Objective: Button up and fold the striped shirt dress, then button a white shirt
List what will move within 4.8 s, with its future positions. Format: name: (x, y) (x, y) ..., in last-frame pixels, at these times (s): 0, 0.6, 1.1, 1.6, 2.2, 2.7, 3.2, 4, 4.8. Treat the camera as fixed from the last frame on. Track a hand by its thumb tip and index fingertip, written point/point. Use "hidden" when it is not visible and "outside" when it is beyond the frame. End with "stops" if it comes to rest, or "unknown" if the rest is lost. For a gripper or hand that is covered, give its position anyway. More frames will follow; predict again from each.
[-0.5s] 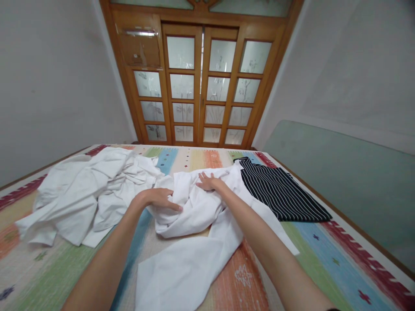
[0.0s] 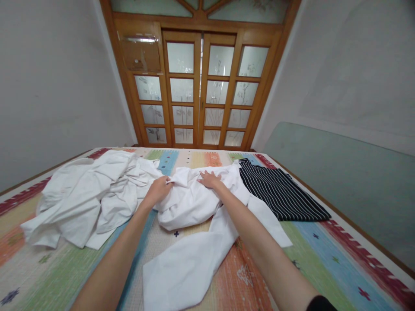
white long-sleeved shirt: (200, 199) (206, 196) (210, 194) (210, 183) (210, 185) (209, 185) (208, 184) (209, 186) (214, 191)
left hand: (172, 185)/(172, 185) (183, 178)/(165, 163) (196, 204)/(196, 204) (176, 174)/(179, 178) (191, 196)/(190, 188) (190, 195)/(189, 189) (190, 195)/(190, 189) (187, 190)/(186, 190) (172, 180)/(169, 180)
right hand: (198, 180)/(200, 174) (233, 200)/(242, 207) (243, 189)/(240, 190) (281, 177)/(283, 173) (230, 227)/(233, 218) (256, 199)/(251, 199) (298, 168)/(293, 166) (208, 210)/(212, 211) (272, 166)/(267, 168)

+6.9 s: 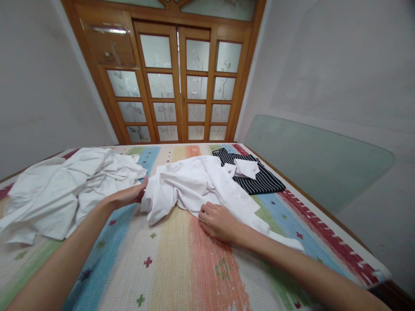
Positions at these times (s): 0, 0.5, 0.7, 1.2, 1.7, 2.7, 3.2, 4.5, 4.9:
white long-sleeved shirt: (197, 186) (197, 187) (194, 194) (194, 200) (200, 208) (202, 211) (205, 212) (209, 218) (208, 217)
left hand: (155, 186)/(159, 195) (157, 177)/(151, 167) (149, 173)/(140, 159) (135, 155)/(141, 156) (190, 189)/(191, 177) (164, 200)/(157, 198) (177, 217)/(177, 214) (189, 178)/(190, 174) (190, 178)/(194, 169)
right hand: (202, 224)/(204, 223) (209, 217)/(210, 221) (217, 239)/(223, 243) (213, 233)/(222, 233) (193, 176)/(195, 183) (193, 185)/(191, 177) (205, 177)/(200, 169) stops

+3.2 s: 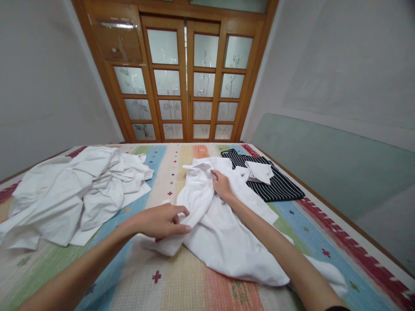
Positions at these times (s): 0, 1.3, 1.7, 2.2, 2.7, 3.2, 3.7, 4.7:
left hand: (189, 228)/(188, 222) (199, 181)/(199, 177) (199, 181)/(203, 172) (192, 172)/(192, 171) (181, 156)/(176, 155) (185, 147)/(178, 150) (171, 149)/(163, 151) (170, 186)/(165, 188)
right hand: (215, 180)/(209, 172) (217, 179)/(211, 170) (217, 179)/(211, 170) (215, 181)/(212, 172) (216, 175)/(216, 169) (216, 174)/(217, 165) (216, 178)/(217, 175) (209, 182)/(205, 181)

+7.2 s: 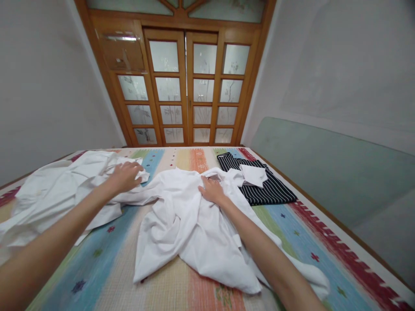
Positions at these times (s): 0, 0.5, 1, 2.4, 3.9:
white long-sleeved shirt: (197, 219) (199, 223) (196, 219) (197, 218) (182, 214)
left hand: (142, 178)/(143, 173) (188, 217)/(190, 198) (167, 248)/(185, 204) (125, 255)/(136, 237) (80, 208)/(101, 198)
right hand: (200, 186)/(202, 177) (202, 175)/(201, 172) (199, 172)/(203, 165) (194, 244)/(188, 218) (251, 227)/(248, 216)

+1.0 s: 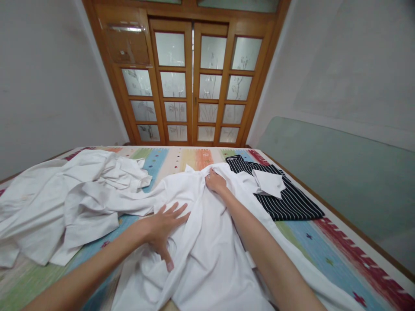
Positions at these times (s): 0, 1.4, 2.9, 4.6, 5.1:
white long-sleeved shirt: (204, 233) (207, 235) (191, 236) (199, 251) (205, 259)
left hand: (171, 275)/(192, 215) (120, 283)/(134, 258) (55, 237)/(91, 215) outside (132, 308)/(147, 276)
right hand: (207, 176)/(211, 169) (204, 271)/(196, 234) (275, 254)/(268, 236) (359, 246)/(378, 246) (341, 247)/(341, 228)

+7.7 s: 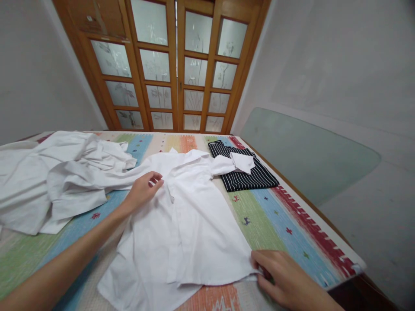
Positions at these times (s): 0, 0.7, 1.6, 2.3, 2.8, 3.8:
left hand: (163, 182)/(161, 182) (111, 272)/(121, 258) (73, 309)/(91, 283) outside/(87, 297) unknown
right hand: (263, 276)/(258, 278) (254, 262)/(260, 270) (268, 270)/(261, 264) (281, 273)/(270, 266) (267, 282)/(271, 271) (232, 167)/(229, 163)

